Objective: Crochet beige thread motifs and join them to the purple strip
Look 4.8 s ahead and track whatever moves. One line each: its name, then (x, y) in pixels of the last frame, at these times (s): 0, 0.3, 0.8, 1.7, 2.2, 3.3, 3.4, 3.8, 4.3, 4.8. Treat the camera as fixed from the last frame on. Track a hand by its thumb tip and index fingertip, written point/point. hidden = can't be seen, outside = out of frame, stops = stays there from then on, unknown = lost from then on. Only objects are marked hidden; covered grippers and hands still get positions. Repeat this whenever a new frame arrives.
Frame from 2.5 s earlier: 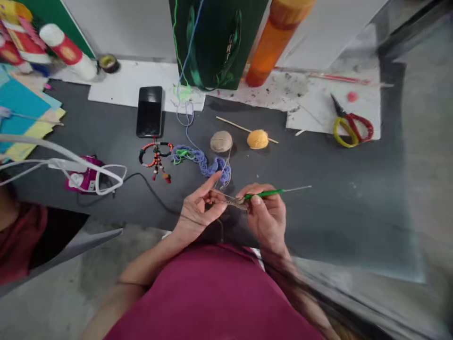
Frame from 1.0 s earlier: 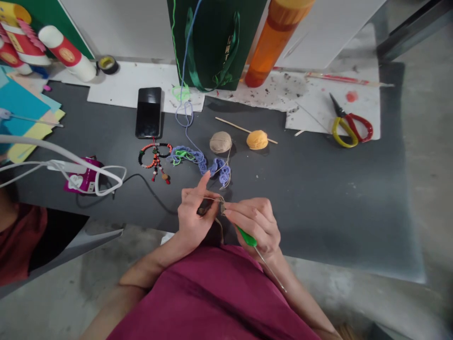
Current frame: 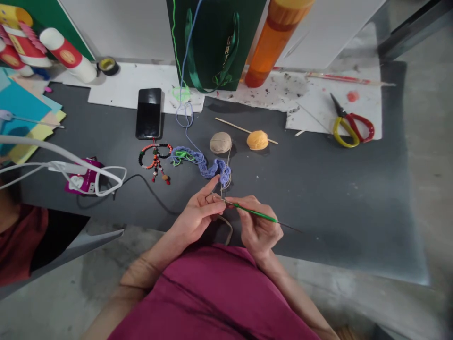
green-handled crochet hook: (258, 214) (267, 202) (253, 199) (265, 200) (251, 201) (254, 194) (252, 195) (245, 198) (247, 193) (242, 193)
beige crochet motif: (224, 201) (222, 204) (232, 212) (227, 213) (231, 216) (217, 221) (218, 223) (227, 203) (230, 205) (227, 207)
left hand: (228, 204)/(222, 175) (226, 206)/(223, 177) (230, 210)/(226, 177) (223, 205)/(225, 180) (230, 208)/(229, 182) (230, 218)/(236, 193) (231, 216)/(234, 190) (229, 205)/(220, 173) (226, 204)/(221, 175) (224, 197)/(218, 173)
right hand: (237, 209)/(235, 205) (250, 202)/(248, 200) (240, 200)/(237, 199) (252, 199)/(247, 199) (236, 201)/(235, 201) (245, 196)/(237, 198) (243, 197)/(236, 199) (229, 197)/(228, 196) (232, 196)/(231, 193) (229, 194)/(226, 193)

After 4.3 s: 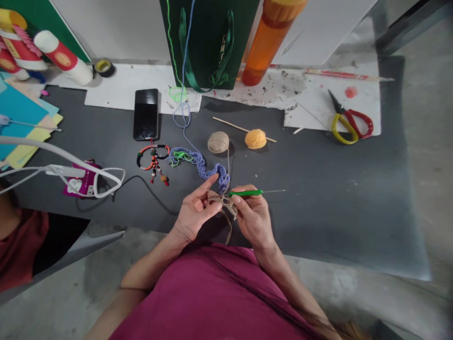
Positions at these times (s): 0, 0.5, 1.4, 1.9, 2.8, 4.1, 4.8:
green-handled crochet hook: (246, 193) (241, 192) (233, 190) (241, 197) (248, 206) (246, 212) (245, 209)
beige crochet motif: (229, 205) (226, 207) (222, 205) (225, 212) (230, 212) (230, 221) (230, 220)
left hand: (225, 204)/(219, 175) (223, 197)/(216, 173) (214, 193)/(206, 173) (220, 206)/(212, 171) (227, 211)/(216, 171) (225, 217)/(195, 164) (221, 216)/(204, 171)
right hand: (231, 196)/(230, 193) (228, 194)/(225, 193) (222, 199)/(219, 190) (225, 204)/(222, 194) (231, 212)/(230, 196) (232, 221)/(228, 204) (231, 213)/(228, 204)

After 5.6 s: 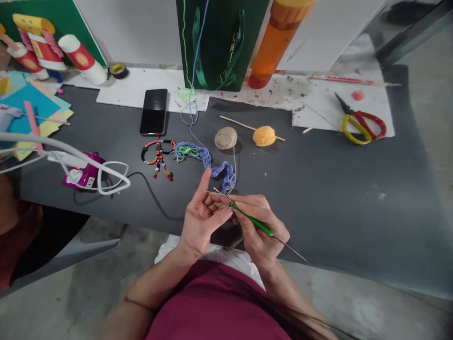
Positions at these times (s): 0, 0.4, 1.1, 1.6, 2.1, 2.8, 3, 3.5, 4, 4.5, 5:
green-handled crochet hook: (253, 221) (255, 203) (254, 201) (253, 201) (254, 201) (255, 200) (254, 200) (254, 200) (255, 200) (250, 203) (249, 204)
left hand: (236, 210)/(208, 167) (232, 211)/(211, 170) (231, 203)/(209, 168) (230, 203)/(214, 172) (232, 206)/(217, 172) (229, 203)/(217, 173) (234, 209)/(218, 173) (232, 208)/(219, 175) (232, 208)/(219, 175) (232, 205)/(216, 172) (226, 203)/(214, 174)
right hand: (233, 211)/(234, 207) (238, 201)/(237, 199) (237, 199)/(236, 196) (237, 199)/(235, 196) (237, 200)/(235, 197) (241, 199)/(235, 197) (240, 199)/(235, 198) (240, 199)/(235, 198) (242, 199)/(236, 198) (236, 202)/(228, 199) (232, 205)/(230, 200)

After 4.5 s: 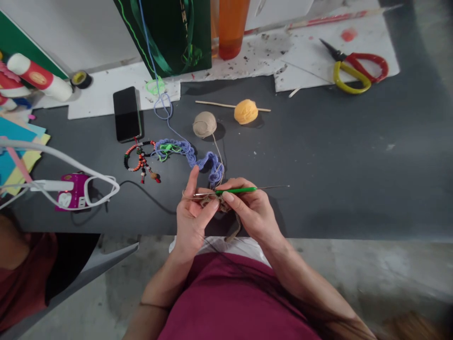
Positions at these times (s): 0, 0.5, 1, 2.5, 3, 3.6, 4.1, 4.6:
green-handled crochet hook: (236, 191) (236, 193) (234, 193) (220, 203) (216, 188) (219, 193) (220, 196) (214, 187)
beige crochet motif: (222, 204) (219, 204) (217, 204) (199, 212) (197, 194) (196, 197) (198, 200) (193, 193)
purple crochet strip: (195, 159) (195, 159) (195, 159) (197, 163) (198, 167) (204, 173) (208, 176) (202, 169)
left hand: (219, 197)/(199, 166) (213, 196)/(196, 168) (216, 196)/(199, 167) (200, 190)/(200, 170) (208, 175)/(207, 167) (208, 177)/(207, 178) (210, 179)/(207, 183) (204, 173)/(202, 175)
right hand: (221, 194)/(215, 192) (218, 197)/(217, 192) (216, 199)/(213, 192) (214, 159)/(208, 163) (204, 160)/(210, 167) (202, 163)/(208, 168) (205, 162)/(212, 171) (200, 178)/(209, 174)

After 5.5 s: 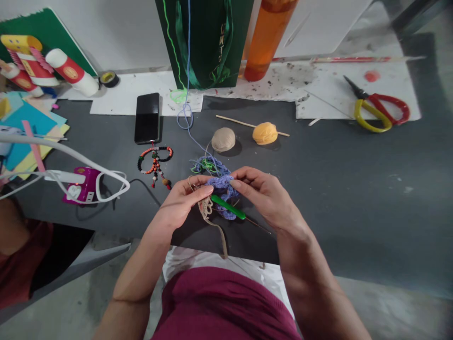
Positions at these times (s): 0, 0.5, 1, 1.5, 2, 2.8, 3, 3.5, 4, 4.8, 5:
beige crochet motif: (205, 207) (205, 207) (208, 211) (208, 212) (206, 210) (207, 210) (207, 210) (204, 206) (204, 206) (196, 221) (199, 219)
purple crochet strip: (222, 183) (221, 182) (220, 186) (221, 187) (220, 187) (220, 186) (220, 184) (221, 182) (221, 182) (276, 160) (261, 175)
left hand: (222, 189)/(217, 184) (222, 188)/(217, 182) (225, 191)/(217, 190) (225, 190)/(216, 193) (222, 189)/(214, 191) (222, 189)/(216, 189) (224, 191)/(217, 184) (221, 187)/(215, 190) (221, 188)/(216, 188) (216, 204)/(216, 203) (218, 204)/(218, 203)
right hand: (224, 180)/(225, 183) (223, 180)/(225, 185) (217, 186)/(218, 190) (221, 183)/(222, 193) (221, 184)/(223, 193) (221, 183)/(222, 192) (224, 180)/(224, 188) (228, 174)/(232, 189) (228, 174)/(230, 186) (288, 145)/(269, 151) (260, 152)/(256, 160)

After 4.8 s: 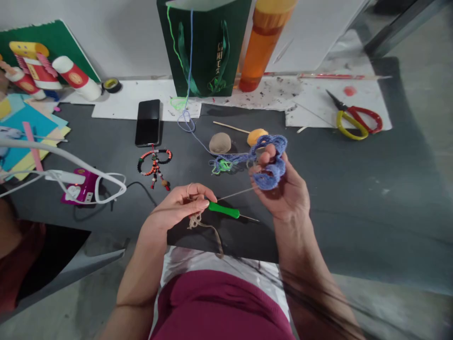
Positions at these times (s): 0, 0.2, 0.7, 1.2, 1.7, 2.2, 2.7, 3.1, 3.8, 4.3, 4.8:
green-handled crochet hook: (224, 210) (222, 207) (253, 242) (287, 308) (296, 325) (269, 262) (280, 270) (285, 287) (262, 228) (257, 212) (259, 216)
beige crochet motif: (195, 220) (197, 218) (219, 249) (214, 294) (228, 310) (218, 269) (225, 273) (227, 281) (225, 249) (235, 233) (238, 226)
purple crochet strip: (268, 161) (254, 173) (204, 178) stops
beige yarn ball: (220, 144) (220, 144) (220, 144) (220, 144) (220, 144) (251, 180) (217, 126) (194, 110) (189, 130) stops
left hand: (214, 203)/(214, 203) (216, 203)/(215, 203) (251, 240)/(246, 241) (240, 278)/(232, 273) (255, 292)/(245, 283) (235, 243)/(226, 245) (247, 250)/(236, 249) (249, 263)/(235, 259) (239, 222)/(237, 207) (242, 226)/(232, 188) (232, 214)/(223, 186)
right hand: (278, 149)/(262, 155) (253, 154)/(251, 162) (202, 169)/(203, 171) (216, 178)/(218, 180) (281, 139)/(288, 151) (244, 183)/(245, 159) (245, 174)/(240, 171) (294, 202)/(298, 206) (242, 230)/(238, 221) (246, 213)/(241, 209) (243, 217)/(242, 212)

